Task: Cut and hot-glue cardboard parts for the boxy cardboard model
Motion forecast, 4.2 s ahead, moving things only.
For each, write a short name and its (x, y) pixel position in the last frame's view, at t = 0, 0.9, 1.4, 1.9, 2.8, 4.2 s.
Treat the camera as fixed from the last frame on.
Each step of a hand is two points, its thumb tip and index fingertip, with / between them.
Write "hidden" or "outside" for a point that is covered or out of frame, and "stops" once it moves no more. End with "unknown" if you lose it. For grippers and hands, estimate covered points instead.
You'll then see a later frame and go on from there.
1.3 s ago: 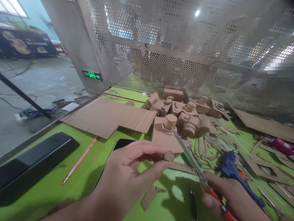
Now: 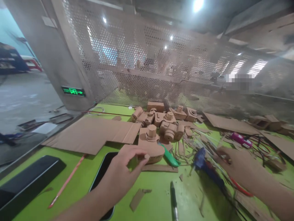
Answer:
red-handled scissors: (224, 169) (223, 160) stops
small cardboard disc: (147, 157) hidden hidden (134, 146) (143, 165) (163, 152)
boxy cardboard camera model with long lens: (150, 145) (153, 152) (142, 152) (143, 150) (149, 164) (154, 171)
right hand: (216, 153)/(215, 157) (168, 161)/(160, 151) (180, 164)/(157, 157) (171, 168)/(155, 154) (164, 164)/(158, 149) (164, 150)/(161, 152)

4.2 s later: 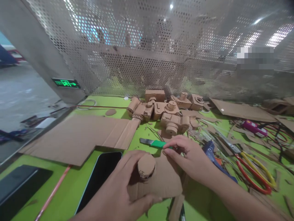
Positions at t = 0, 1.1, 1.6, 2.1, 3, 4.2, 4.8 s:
boxy cardboard camera model with long lens: (155, 176) (151, 170) (145, 170) (145, 171) (147, 171) (153, 180) (152, 178)
left hand: (152, 190)/(149, 157) (138, 182)/(154, 175) (141, 177)/(140, 145) (145, 189)/(142, 149) outside/(147, 154) (147, 180)/(149, 163) (151, 188)/(149, 161)
right hand: (166, 150)/(163, 152) (172, 153)/(169, 152) (172, 158)/(169, 159) (172, 158)/(168, 158) (173, 153)/(167, 154) (162, 154)/(163, 154) (163, 160)/(158, 154)

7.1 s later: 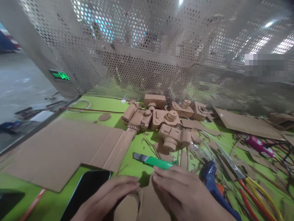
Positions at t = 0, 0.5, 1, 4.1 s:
boxy cardboard camera model with long lens: (145, 205) (145, 209) (144, 220) (157, 220)
right hand: (159, 189)/(151, 181) (162, 191)/(153, 181) (166, 189)/(155, 179) (192, 189)/(189, 183)

